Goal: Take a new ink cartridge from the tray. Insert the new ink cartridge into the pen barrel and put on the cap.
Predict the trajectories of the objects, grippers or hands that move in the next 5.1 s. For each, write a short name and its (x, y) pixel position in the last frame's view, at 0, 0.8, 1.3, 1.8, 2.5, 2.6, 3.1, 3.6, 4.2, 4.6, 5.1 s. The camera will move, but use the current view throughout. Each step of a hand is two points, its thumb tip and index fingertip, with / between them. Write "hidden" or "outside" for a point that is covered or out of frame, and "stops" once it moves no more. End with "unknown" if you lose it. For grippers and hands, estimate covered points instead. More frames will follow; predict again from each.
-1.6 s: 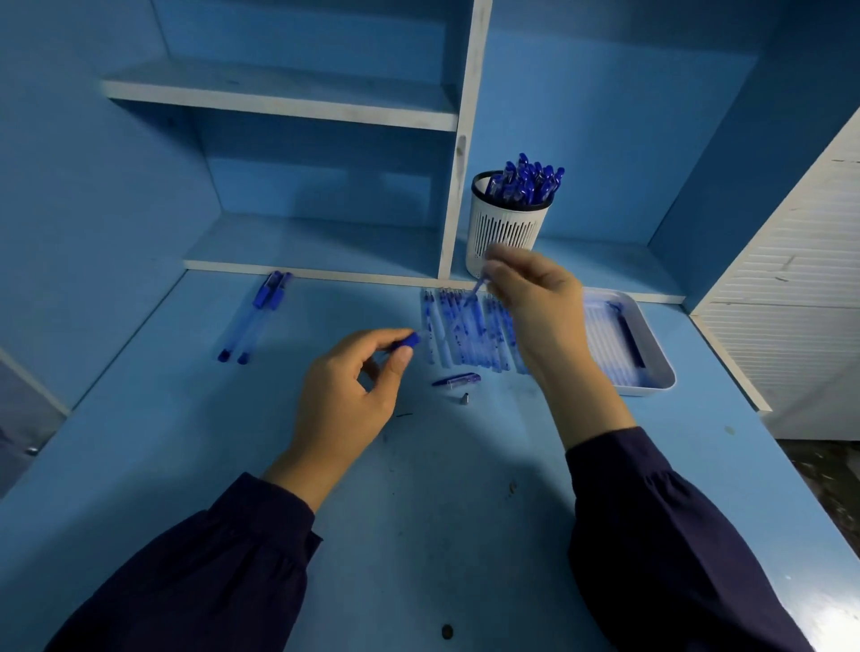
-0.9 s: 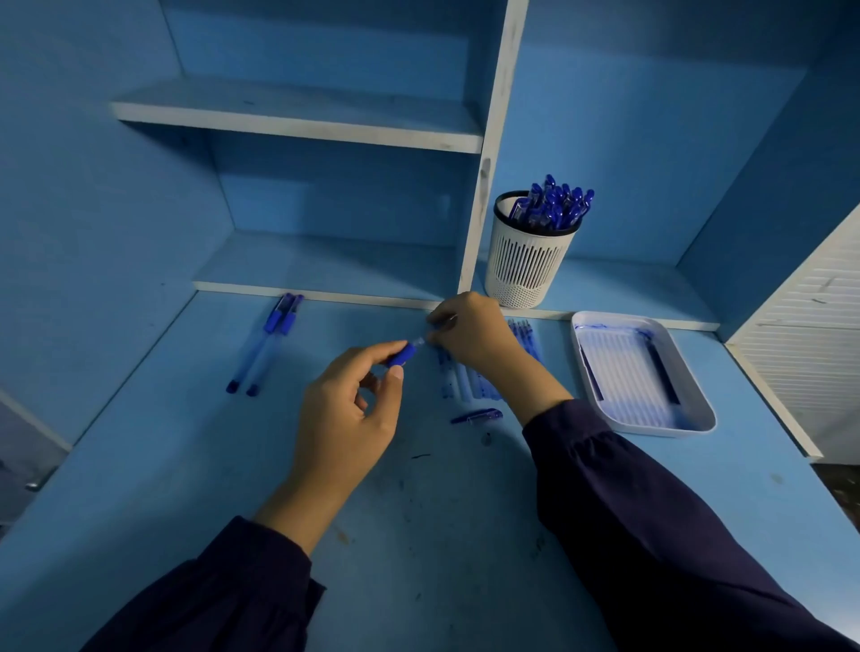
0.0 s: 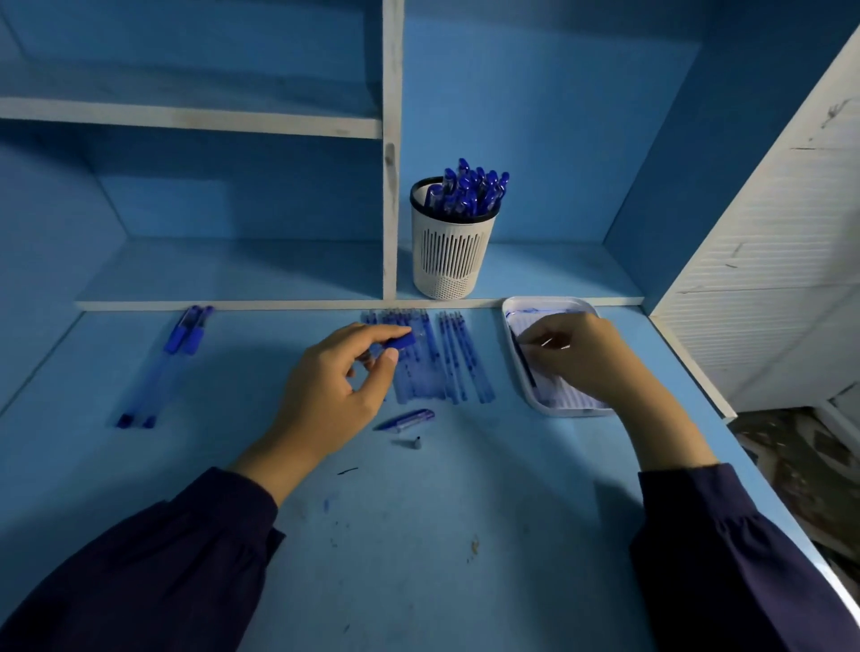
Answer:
blue pen with clear barrel: (392, 344) (398, 351) (407, 355) (411, 357) (404, 356) (405, 357) (387, 381) (362, 383) (378, 398) (382, 405) (384, 411)
full blue ink cartridge: (523, 358) (539, 368) (494, 327) (482, 326) (447, 334) (448, 338) (420, 373) hidden hidden hidden hidden
small metal pen tip: (415, 442) (415, 442) (415, 442) (415, 442) (415, 442) (415, 442) (415, 442) (417, 420) (420, 390) (415, 400) (422, 404)
left hand: (389, 347)/(403, 330) (392, 356)/(408, 337) (400, 362)/(413, 339) (405, 364)/(420, 341) (398, 361)/(411, 341) (399, 363)/(413, 344) (387, 385)/(406, 364) (359, 385)/(378, 364) (377, 402)/(397, 383) (380, 410)/(402, 392) (380, 414)/(402, 396)
right hand: (530, 351)/(518, 348) (536, 353)/(524, 354) (504, 315)/(505, 307) (501, 311)/(506, 308) (470, 332)/(472, 312) (478, 332)/(469, 321) (437, 369)/(433, 361) (424, 446)/(407, 438) (437, 390)/(426, 381) (423, 391)/(422, 389) (425, 410)/(415, 400)

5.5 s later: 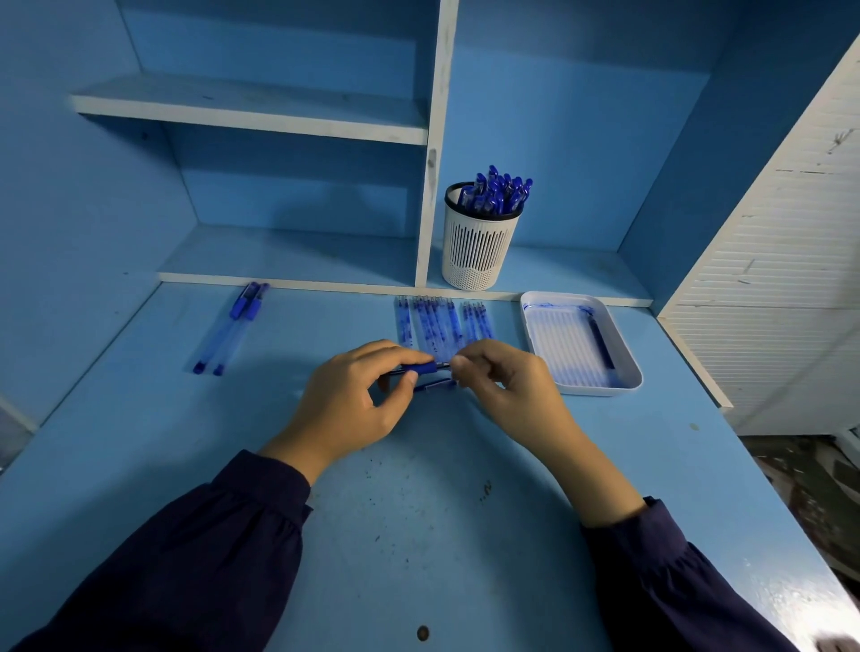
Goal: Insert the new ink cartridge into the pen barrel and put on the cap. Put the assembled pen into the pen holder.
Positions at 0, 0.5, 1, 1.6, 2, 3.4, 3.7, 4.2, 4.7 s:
blue pen with clear barrel: (414, 368) (415, 368) (422, 374) (400, 360) (404, 365) (411, 381) (406, 370) (481, 282) (513, 113)
blue pen cap: (435, 384) (435, 384) (435, 384) (436, 385) (449, 377) (439, 383) (436, 368) (534, 271) (543, 84)
left hand: (412, 370)/(429, 357) (414, 371)/(431, 358) (421, 373)/(435, 360) (402, 364)/(418, 351) (403, 370)/(420, 358) (406, 383)/(425, 366) (406, 373)/(422, 356) (375, 309)/(385, 294) (379, 323)/(374, 296)
right hand: (452, 366)/(452, 365) (447, 372)/(451, 366) (454, 370)/(455, 368) (455, 388)/(443, 374) (467, 369)/(450, 367) (453, 373)/(444, 368) (453, 361)/(444, 354) (529, 282)/(549, 256) (550, 92)/(557, 75)

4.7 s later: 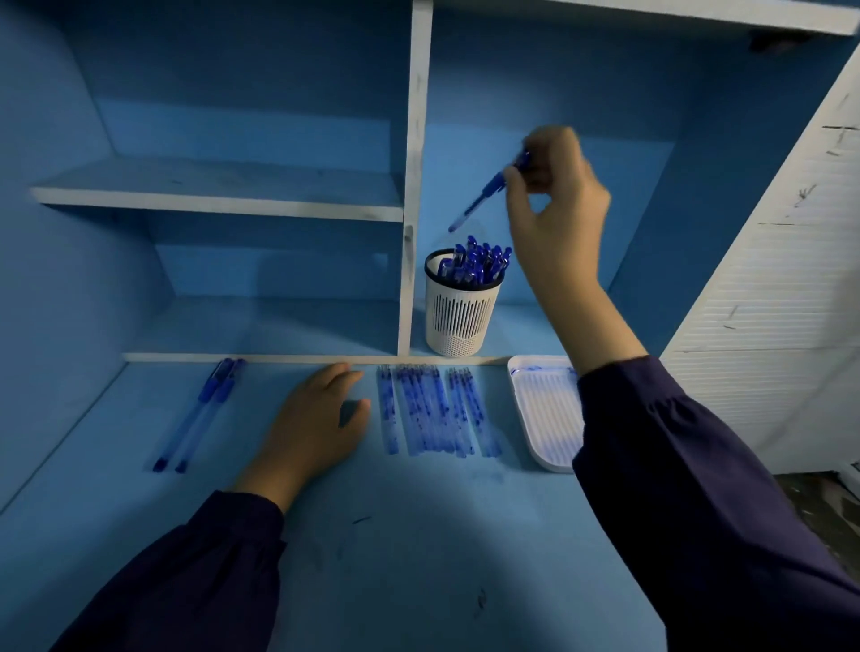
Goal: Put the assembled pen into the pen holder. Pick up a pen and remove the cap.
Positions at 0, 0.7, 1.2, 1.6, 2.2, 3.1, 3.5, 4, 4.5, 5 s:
blue pen with clear barrel: (486, 194) (470, 260) hidden hidden hidden hidden hidden hidden hidden hidden
blue pen with clear barrel: (210, 415) (210, 415) (210, 415) (210, 415) (224, 410) (312, 415) (365, 432) (405, 462) stops
blue pen cap: (236, 370) (236, 370) (236, 370) (236, 370) (235, 373) (292, 357) (342, 365) (426, 439) (424, 445) (437, 425)
left hand: (360, 397)/(355, 367) (359, 400)/(353, 369) (225, 403)/(234, 381) (159, 426)/(168, 396) (169, 426)/(176, 395) (276, 411)/(275, 370) (358, 411)/(350, 379) (400, 460)/(412, 437) (397, 467)/(411, 443) (395, 464)/(412, 423)
right hand: (522, 174)/(528, 158) (470, 243)/(465, 235) (326, 410)/(322, 381) (207, 412)/(214, 384) (214, 422)/(223, 404) (332, 422)/(324, 402) (391, 445)/(382, 429) (430, 418)/(432, 410) (433, 424)/(426, 422) (449, 405)/(445, 398)

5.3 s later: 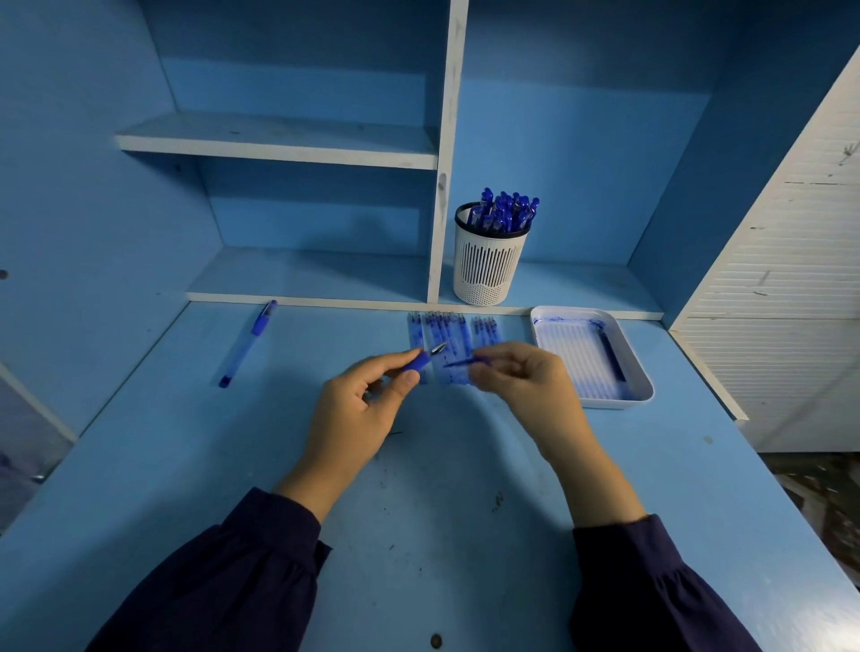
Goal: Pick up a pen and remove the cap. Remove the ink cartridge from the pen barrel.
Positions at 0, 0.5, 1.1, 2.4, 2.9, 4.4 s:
blue pen with clear barrel: (413, 364) (404, 372) (419, 384) (411, 381) (401, 374) (376, 331)
blue pen cap: (468, 362) (445, 394) stops
small metal pen tip: (438, 350) (433, 366) (443, 384) (466, 364) hidden (437, 417)
empty clear ink cartridge: hidden hidden hidden (437, 375) (425, 365) (418, 310)
left hand: (414, 374)/(419, 349) (402, 380)/(408, 365) (416, 390)/(425, 373) (409, 385)/(420, 370) (400, 376)/(409, 362) (371, 339)/(380, 320)
right hand: (472, 368)/(473, 357) (453, 371)/(454, 380) (443, 374)/(445, 382) (467, 369)/(463, 358) (438, 421)/(438, 409) (448, 318)/(435, 299)

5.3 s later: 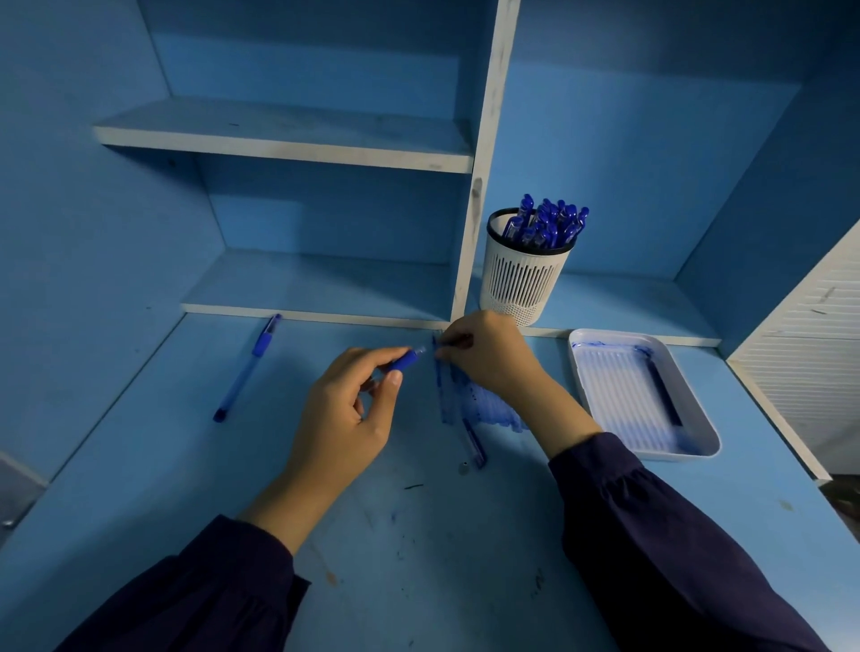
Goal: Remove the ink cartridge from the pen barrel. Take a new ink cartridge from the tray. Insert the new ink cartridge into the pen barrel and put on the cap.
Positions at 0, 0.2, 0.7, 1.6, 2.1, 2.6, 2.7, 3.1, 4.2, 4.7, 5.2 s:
blue pen with clear barrel: (399, 362) (405, 366) (486, 363) (488, 360) (489, 363) (492, 364) (494, 367) (494, 369) (477, 384) (425, 393) (429, 404)
small metal pen tip: (464, 468) (464, 468) (464, 468) (464, 468) (464, 468) (464, 468) (464, 468) (464, 468) (464, 468) (465, 450) (467, 432)
full blue ink cartridge: (664, 391) (664, 391) (651, 389) (630, 385) (631, 392) (626, 374) (603, 360) (578, 353) (511, 377) hidden hidden
left hand: (392, 371)/(402, 352) (399, 375)/(410, 355) (482, 366)/(499, 353) (483, 364)/(496, 347) (484, 365)/(497, 350) (487, 370)/(499, 350) (489, 372)/(501, 352) (488, 373)/(502, 355) (470, 389)/(485, 369) (419, 398)/(437, 376) (423, 408)/(443, 387)
right hand: (444, 347)/(442, 339) (468, 343)/(454, 336) (655, 392)/(647, 395) (654, 394)/(631, 383) (652, 393)/(632, 385) (627, 369)/(616, 346) (607, 356)/(612, 342) (589, 349)/(598, 345) (525, 377)/(522, 375) (473, 460)/(465, 445) (485, 435)/(475, 427)

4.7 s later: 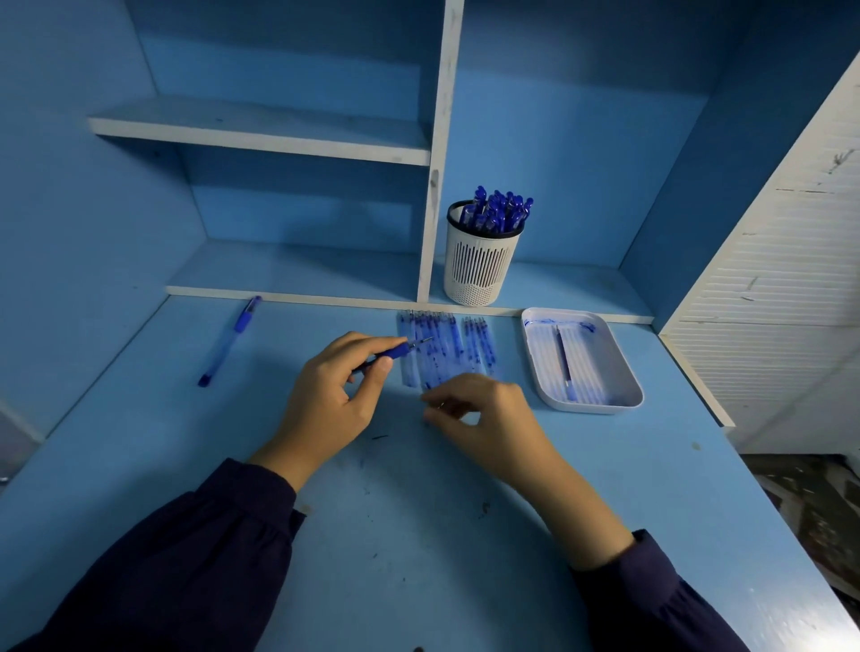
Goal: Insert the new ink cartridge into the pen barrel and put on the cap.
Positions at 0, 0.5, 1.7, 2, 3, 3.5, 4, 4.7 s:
blue pen with clear barrel: (390, 354) (392, 362) (409, 382) (408, 380) (412, 383) (394, 370) (401, 380) (401, 394)
blue pen cap: (435, 405) (435, 405) (435, 405) (435, 405) (435, 405) (433, 396) (451, 385) (429, 398)
small metal pen tip: (425, 403) (426, 386) (440, 380) (438, 377) (443, 379) (426, 364) (432, 376) hidden
left hand: (384, 357)/(400, 339) (387, 365)/(405, 348) (405, 383)/(418, 367) (402, 381)/(416, 366) (405, 383)/(417, 370) (390, 374)/(403, 361) (397, 382)/(410, 372) (393, 391)/(411, 381)
right hand: (432, 411)/(425, 398) (441, 389)/(433, 381) (444, 369)/(445, 385) (442, 378)/(441, 378) (444, 388)/(443, 377) (429, 412)/(442, 397) (475, 379)/(458, 377) (443, 391)/(434, 385)

